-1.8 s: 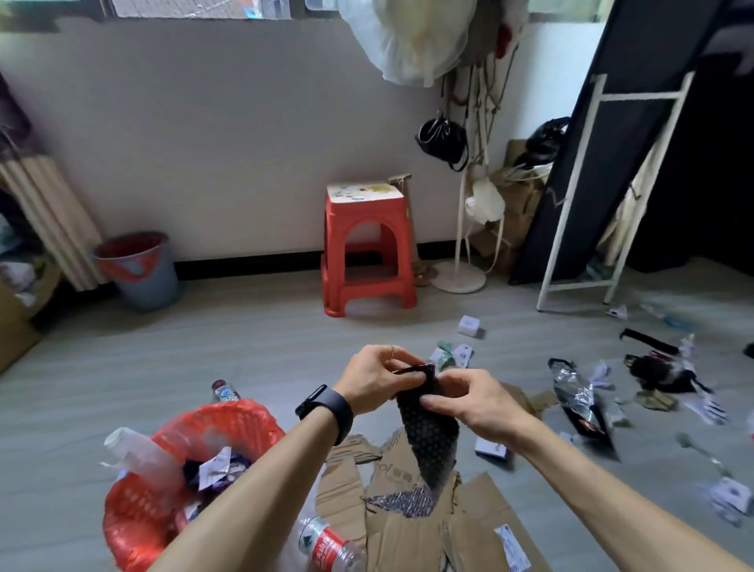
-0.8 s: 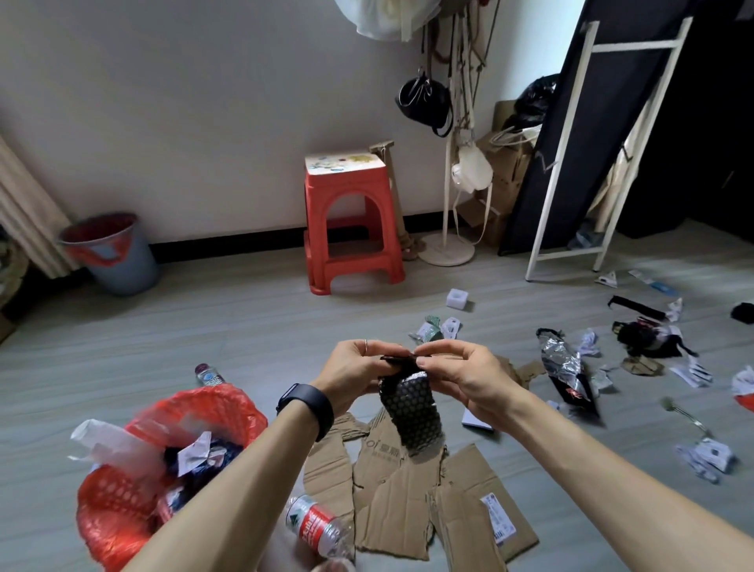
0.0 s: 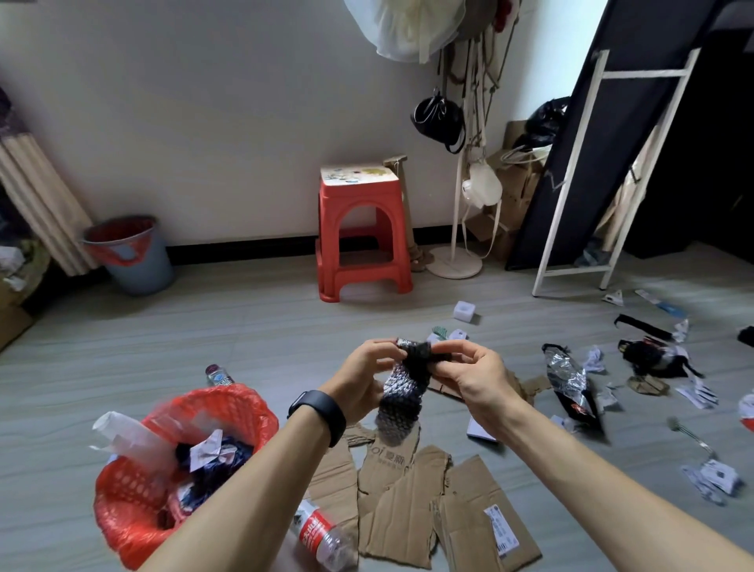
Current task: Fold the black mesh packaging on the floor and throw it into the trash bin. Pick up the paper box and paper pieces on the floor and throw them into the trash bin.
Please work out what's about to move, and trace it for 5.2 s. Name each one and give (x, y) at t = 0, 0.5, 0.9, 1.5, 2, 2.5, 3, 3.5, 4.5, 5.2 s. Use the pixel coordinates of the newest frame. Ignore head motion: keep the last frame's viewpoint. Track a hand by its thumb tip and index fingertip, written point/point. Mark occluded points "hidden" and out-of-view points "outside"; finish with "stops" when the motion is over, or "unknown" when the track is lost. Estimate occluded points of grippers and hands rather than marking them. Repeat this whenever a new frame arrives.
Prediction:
black mesh bubble packaging: (404, 387) (370, 401) (364, 387) (358, 383) (322, 377) (194, 438) hidden hidden (221, 438) (221, 438)
left hand: (414, 360)/(411, 351) (374, 375)/(376, 354) (372, 374)/(372, 355) (361, 378)/(358, 351) (315, 379)/(315, 364) (185, 465)/(192, 444) (257, 486)/(243, 444) (253, 488)/(245, 448) (413, 407)/(414, 399) (446, 452)/(442, 454)
right hand: (425, 366)/(427, 353) (404, 355)/(407, 358) (390, 374)/(387, 362) (373, 373)/(371, 371) (340, 398)/(330, 375) (254, 464)/(268, 420) (252, 455)/(272, 407) (251, 456)/(269, 415) (499, 439)/(507, 432) (480, 460)/(496, 462)

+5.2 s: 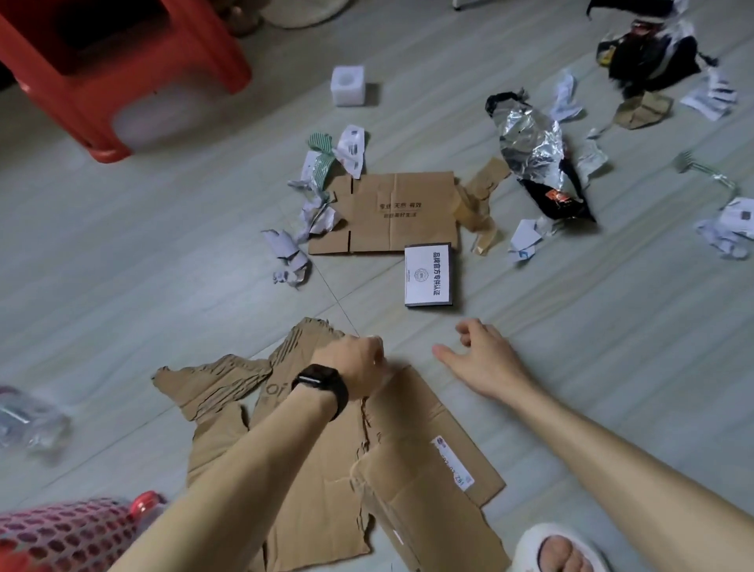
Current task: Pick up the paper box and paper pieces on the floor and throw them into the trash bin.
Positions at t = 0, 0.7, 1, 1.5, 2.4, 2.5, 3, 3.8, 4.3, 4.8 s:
flat white paper box with black edges: (428, 275) (369, 266) (294, 203) (303, 267) outside outside outside outside outside outside
small crumpled white paper scrap: (285, 256) (284, 272) (255, 292) (218, 323) outside outside hidden hidden hidden hidden
left hand: (383, 356)/(378, 356) (285, 294)/(294, 268) (252, 321)/(267, 298) (198, 334)/(226, 312) outside outside outside outside outside outside
right hand: (434, 346)/(456, 330) (377, 273)/(382, 267) (296, 208)/(304, 203) (310, 276)/(313, 273) outside outside outside outside outside outside/(181, 433)

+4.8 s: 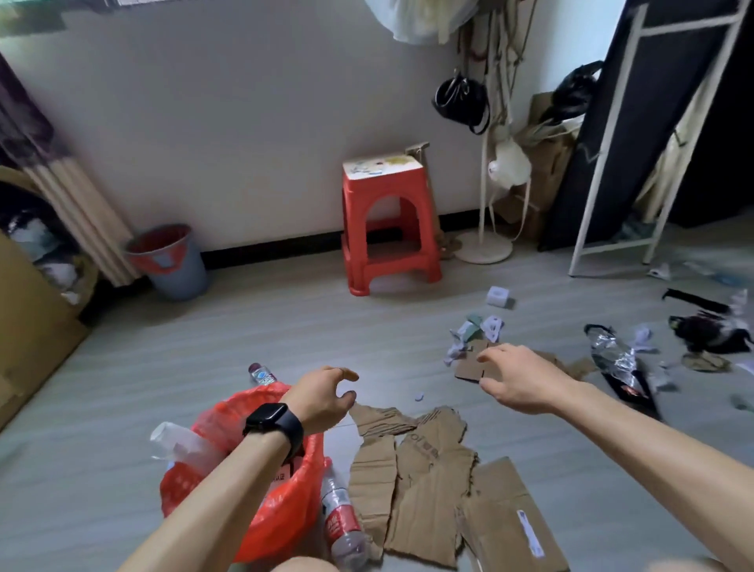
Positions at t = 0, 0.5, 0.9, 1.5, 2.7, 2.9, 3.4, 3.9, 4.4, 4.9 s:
crumpled paper with green striped tape: (464, 335) (464, 335) (464, 335) (443, 353) (508, 375) (508, 399) (513, 407) (399, 361) (275, 433) (236, 444)
white printed label scrap: (491, 328) (491, 328) (491, 328) (491, 328) (440, 350) (454, 360) (430, 387) (294, 391) (223, 469) hidden
left hand: (353, 389)/(356, 373) (425, 392)/(428, 379) (416, 391)/(417, 389) (420, 371)/(418, 372) (450, 345)/(448, 347) (449, 362)/(446, 359) (429, 380)/(424, 373) (285, 398)/(289, 390) (215, 464)/(217, 462) (217, 472)/(207, 479)
right hand: (481, 378)/(478, 356) (500, 389)/(502, 371) (461, 376)/(466, 360) (440, 369)/(438, 368) (525, 383)/(524, 380) (527, 414)/(528, 411) (528, 415)/(530, 408) (430, 362)/(423, 350) (304, 409)/(308, 404) (262, 431)/(267, 423)

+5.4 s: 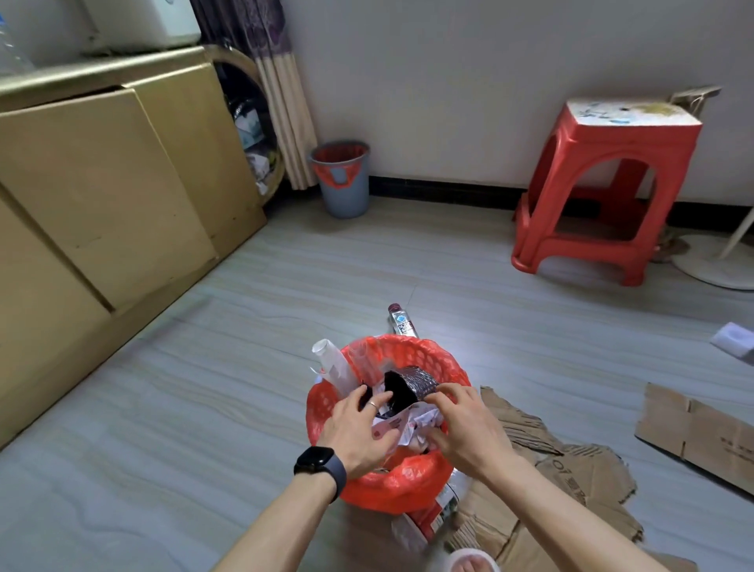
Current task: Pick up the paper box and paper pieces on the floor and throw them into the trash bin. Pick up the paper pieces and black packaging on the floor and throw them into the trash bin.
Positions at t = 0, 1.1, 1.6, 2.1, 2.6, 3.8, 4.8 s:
crumpled paper with green striped tape: (411, 422) (426, 437) (426, 437) (426, 437) (426, 437) hidden hidden
left hand: (397, 430)/(390, 390) (406, 423)/(399, 399) (421, 427)/(394, 386) (430, 418)/(417, 364) (416, 451)/(420, 409) outside outside
right hand: (425, 421)/(425, 392) (449, 429)/(468, 384) (446, 430)/(465, 385) (446, 429)/(463, 385) (446, 435)/(462, 386) outside outside

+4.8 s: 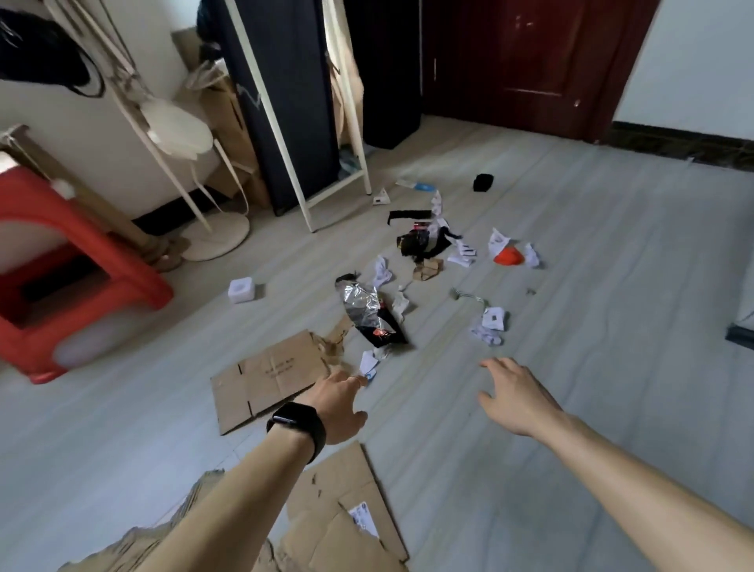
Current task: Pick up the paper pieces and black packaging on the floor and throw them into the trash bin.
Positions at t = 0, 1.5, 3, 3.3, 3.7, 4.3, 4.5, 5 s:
white and blue paper scrap with brown tape: (370, 363) (346, 426) (114, 500) outside outside outside hidden hidden
crumpled white paper and clear wrapper bunch: (490, 326) (433, 411) (299, 425) (47, 533) outside outside outside outside
left hand: (364, 409)/(367, 373) (342, 409)/(352, 414) (102, 493)/(106, 494) outside outside outside outside outside
right hand: (480, 390)/(480, 361) (446, 407)/(441, 405) (330, 404)/(334, 409) (127, 465)/(119, 478) outside outside outside outside

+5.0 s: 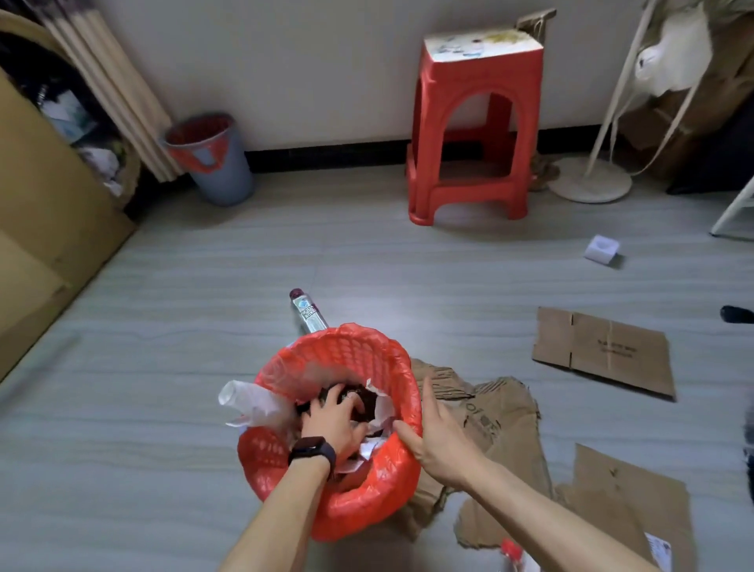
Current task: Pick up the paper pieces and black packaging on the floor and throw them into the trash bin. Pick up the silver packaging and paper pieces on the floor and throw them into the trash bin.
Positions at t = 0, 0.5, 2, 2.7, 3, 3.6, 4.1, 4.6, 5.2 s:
silver and black foil bag: outside outside outside (745, 451) (748, 450) outside (752, 454) (729, 469) (479, 380)
green striped tape strip: outside outside outside outside outside outside outside outside (656, 374)
crumpled brown paper piece: outside outside outside outside outside outside outside outside (629, 416)
left hand: (367, 425)/(361, 411) (388, 421)/(390, 401) outside outside outside outside outside (749, 456)/(753, 448) (484, 376)/(485, 354)
right hand: (392, 422)/(428, 370) (398, 438)/(409, 384) outside outside outside outside outside outside (645, 382)/(653, 379)

